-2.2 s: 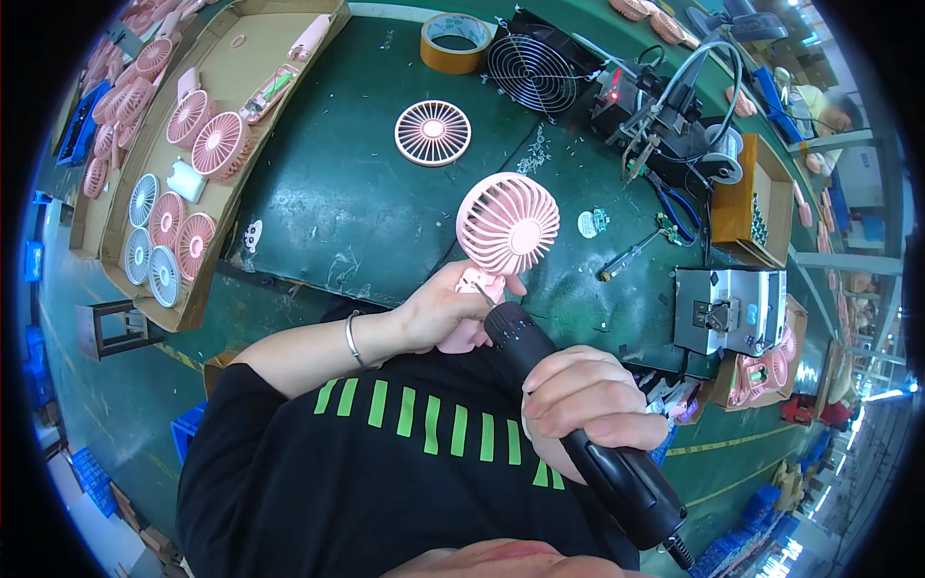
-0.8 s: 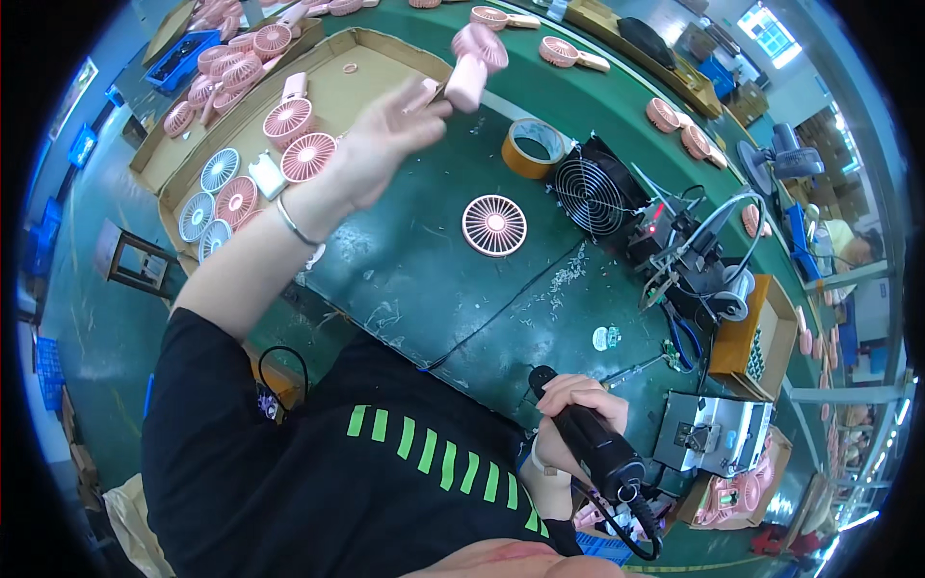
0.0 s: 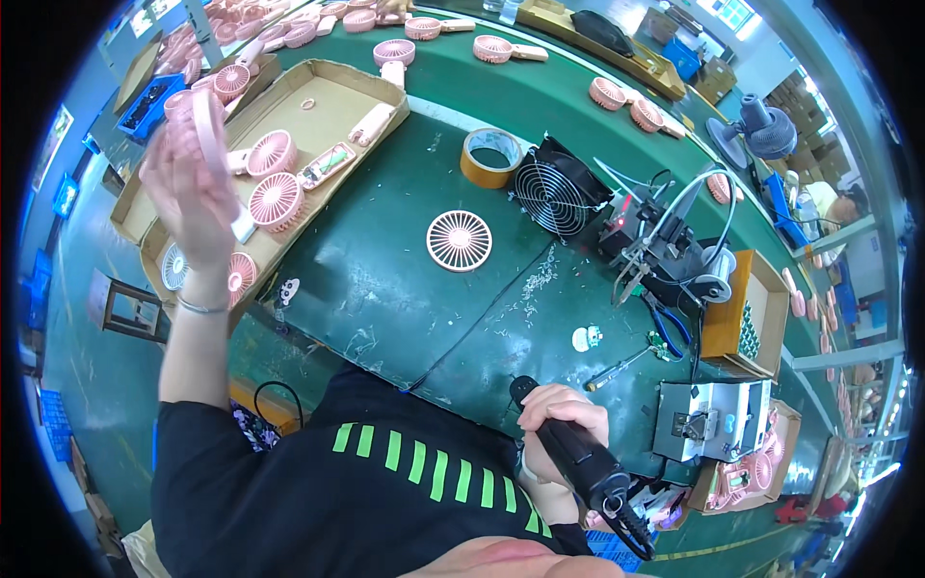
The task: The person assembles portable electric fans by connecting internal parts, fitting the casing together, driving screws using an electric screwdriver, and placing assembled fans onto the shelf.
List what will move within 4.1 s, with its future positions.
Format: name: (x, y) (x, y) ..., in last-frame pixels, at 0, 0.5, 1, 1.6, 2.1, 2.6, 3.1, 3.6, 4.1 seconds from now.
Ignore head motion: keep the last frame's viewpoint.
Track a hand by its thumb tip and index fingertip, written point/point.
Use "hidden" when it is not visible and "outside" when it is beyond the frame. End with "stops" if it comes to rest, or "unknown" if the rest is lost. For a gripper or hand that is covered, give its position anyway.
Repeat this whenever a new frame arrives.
pink handheld fan: (210, 144) (414, 249) (464, 293) (458, 298) (439, 308) (435, 308) (440, 316) (442, 311) (463, 330)
black electric screwdriver: (569, 441) (572, 443) (570, 443) (570, 438) (569, 435) (519, 511) (512, 507) (593, 406) (559, 474)
left hand: (177, 153)/(177, 129) (437, 301)/(432, 257) (459, 339)/(482, 307) (462, 379)/(487, 314) (431, 359)/(480, 341) (444, 354)/(473, 336) (447, 359)/(478, 338) (438, 341)/(466, 338) (483, 372)/(494, 362)
right hand: (560, 442)/(558, 410) (540, 419)/(558, 406) (569, 459)/(555, 405) (572, 469)/(556, 396) (581, 486)/(558, 396) (641, 573)/(500, 573) outside (625, 449)/(607, 355) (591, 548)/(591, 468)

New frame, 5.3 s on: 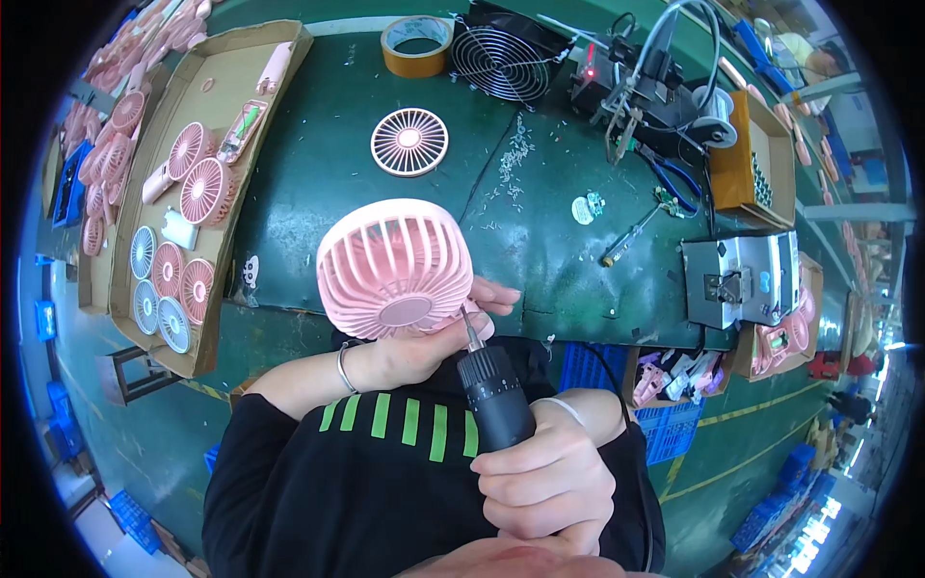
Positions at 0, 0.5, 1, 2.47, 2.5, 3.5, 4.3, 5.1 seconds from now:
pink handheld fan: (405, 282) (469, 248) (528, 262) (428, 266) (424, 269) (428, 227) (323, 183) outside
black electric screwdriver: (523, 455) (660, 399) (806, 298) (569, 444) (558, 449) (624, 411) (593, 333) (589, 333)
left hand: (485, 326)/(493, 292) (469, 282)/(470, 267) (477, 277)/(477, 259) (489, 301)/(497, 290) (489, 304)/(496, 294) (462, 288)/(464, 250) (377, 228)/(362, 183) (195, 110)/(183, 82)
right hand: (581, 553)/(521, 521) (718, 472)/(667, 414) (840, 334)/(809, 274) (563, 497)/(577, 472) (577, 515)/(565, 487) (634, 463)/(664, 415) (644, 400)/(562, 283) (650, 390)/(568, 282)

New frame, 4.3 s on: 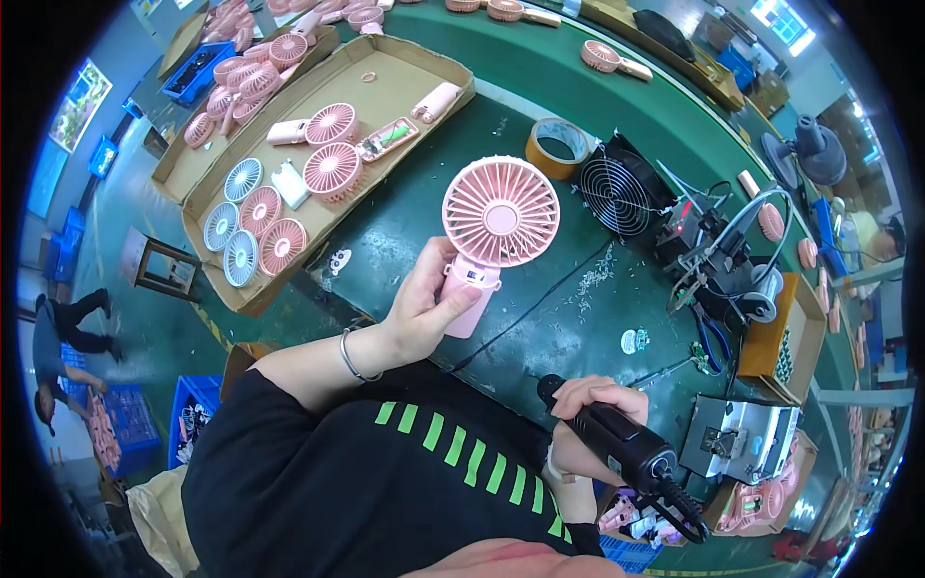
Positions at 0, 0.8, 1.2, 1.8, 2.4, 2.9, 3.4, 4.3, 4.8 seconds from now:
pink handheld fan: (487, 243) (502, 24) (502, 24) (502, 24) hidden hidden hidden hidden hidden
pink handheld fan: (319, 126) (319, 126) (316, 100) (553, 241) (531, 260) (533, 288) (543, 331) stops
black electric screwdriver: (607, 431) (603, 431) (599, 427) (597, 438) (605, 426) (611, 429) (599, 475) (605, 494) (609, 493)
left hand: (474, 286)/(475, 245) (348, 94)/(348, 62) (306, 137)/(290, 111) (531, 292)/(540, 254) (506, 303)/(557, 280) (507, 331)/(548, 317) (541, 377)/(548, 360) (537, 379)/(550, 364) (537, 389)/(553, 365)
right hand: (628, 491)/(596, 387) (633, 488)/(601, 388) (628, 489)/(596, 383) (609, 487)/(585, 390) (615, 467)/(592, 375) (642, 481)/(611, 384) (618, 544)/(631, 461) (611, 576)/(639, 489) (620, 559)/(646, 493)

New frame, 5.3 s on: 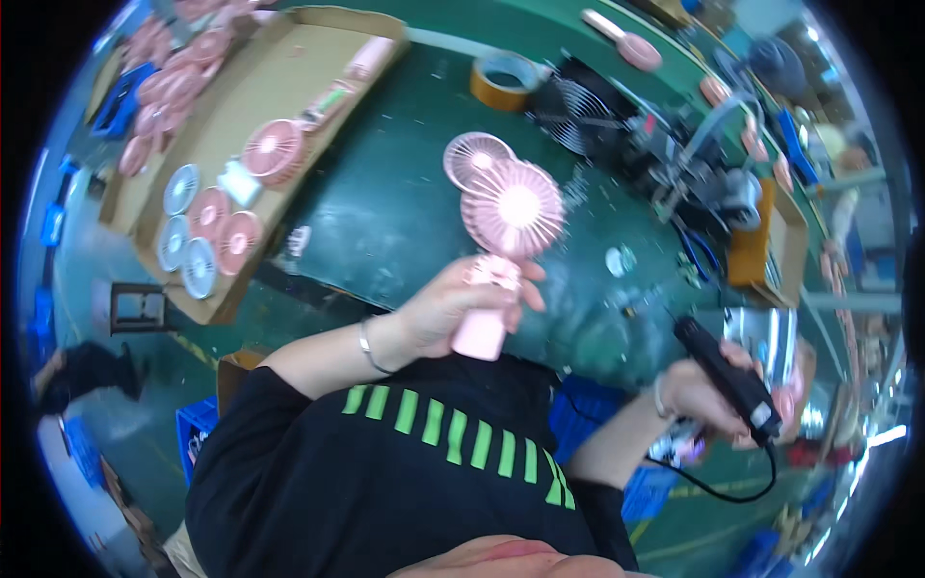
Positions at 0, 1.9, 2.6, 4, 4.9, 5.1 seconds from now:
pink handheld fan: (503, 246) (540, 293) (506, 213) (478, 220) (530, 234) (540, 231)
black electric screwdriver: (727, 379) (668, 330) stops
left hand: (513, 287)/(540, 274) (542, 303)/(554, 299) (520, 250)/(541, 235) (494, 249)/(522, 229) (530, 283)/(546, 249) (535, 285)/(554, 249)
right hand: (746, 442)/(754, 362) (579, 263)/(572, 245) (540, 276)/(540, 266) (538, 285)/(538, 273) (540, 285)/(545, 283) (544, 286)/(549, 285)

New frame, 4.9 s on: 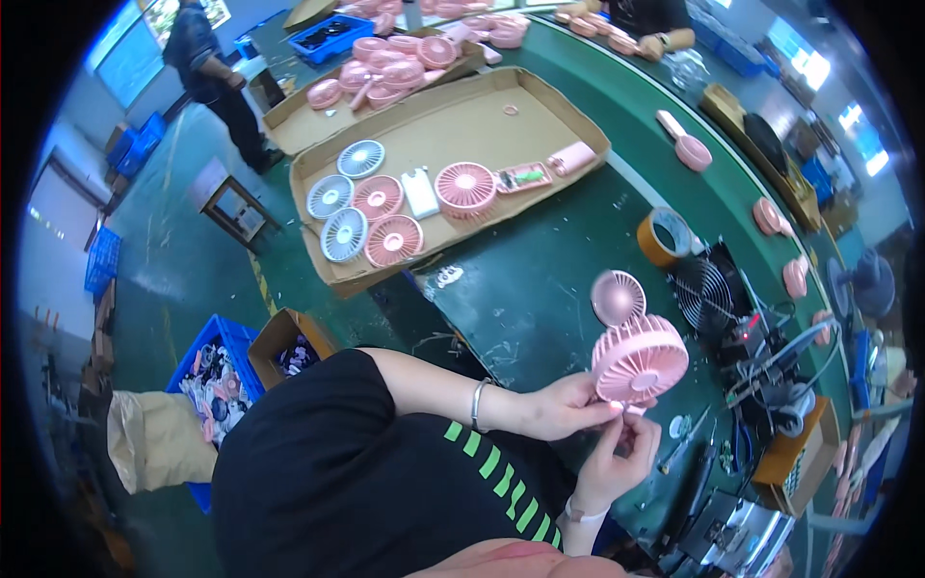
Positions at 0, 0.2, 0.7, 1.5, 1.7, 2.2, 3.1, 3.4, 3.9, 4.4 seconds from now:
pink handheld fan: (634, 373) (641, 374) (638, 372) (609, 370) (596, 331) (594, 325) (603, 328) (626, 332) (655, 388) (634, 381)
pink fan handle cover: (646, 386) (646, 386) (646, 386) (646, 386) (646, 386) (645, 387) (596, 379) (603, 380) (617, 439) (617, 428)
left hand: (618, 411)/(641, 390) (619, 414)/(644, 392) (620, 412)/(643, 397) (598, 410)/(618, 396) (601, 363)/(621, 349) (596, 344)/(615, 339) (606, 366)/(620, 346) (616, 378)/(628, 352) (634, 433)/(654, 403) (624, 423)/(645, 400)
right hand: (619, 415)/(624, 416) (622, 418)/(626, 418) (620, 415)/(623, 416) (604, 416)/(608, 417) (538, 459)/(550, 459) (628, 397)/(661, 393) (577, 404)/(613, 385) (585, 418)/(612, 395) (629, 442)/(607, 426) (690, 552)/(681, 522)

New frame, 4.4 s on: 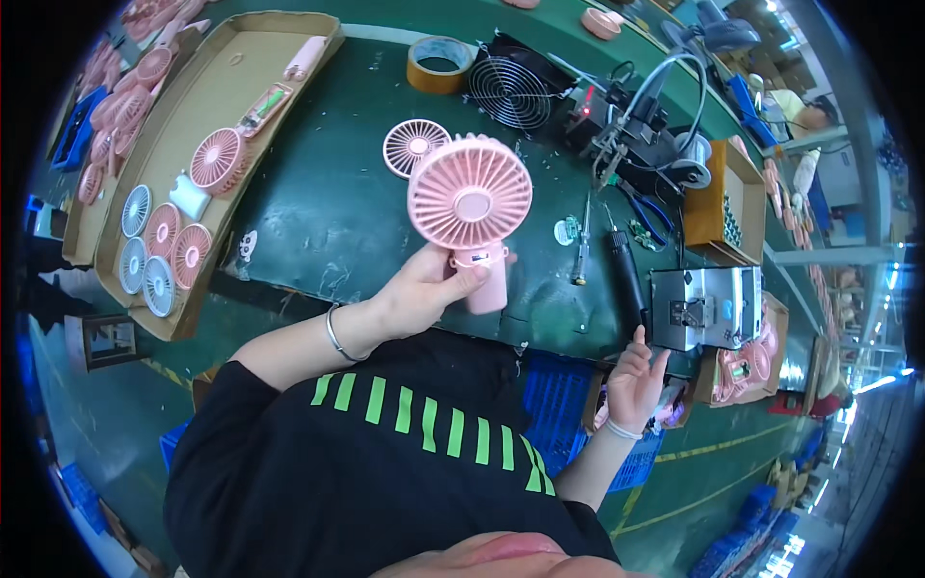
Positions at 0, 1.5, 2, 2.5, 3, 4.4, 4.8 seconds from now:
pink handheld fan: (473, 220) (436, 190) (464, 205) (457, 211) (412, 194) (456, 238) (462, 252)
black electric screwdriver: (629, 282) (629, 282) (629, 282) (629, 282) (576, 432) (608, 386) (583, 438)
pink fan handle cover: (483, 279) (440, 252) (483, 266) (471, 281) hidden hidden hidden
left hand: (488, 270)/(502, 231) (445, 232)/(467, 213) (496, 276)/(501, 235) (450, 293)/(480, 249) (448, 254)/(462, 212) (474, 297)/(490, 270) (474, 320)/(491, 293)
right hand: (669, 346)/(639, 322) (476, 319)/(490, 302) (471, 304)/(490, 307) (495, 317)/(474, 334) (612, 471)/(548, 452) (654, 458)/(622, 364) (543, 456)/(564, 433)

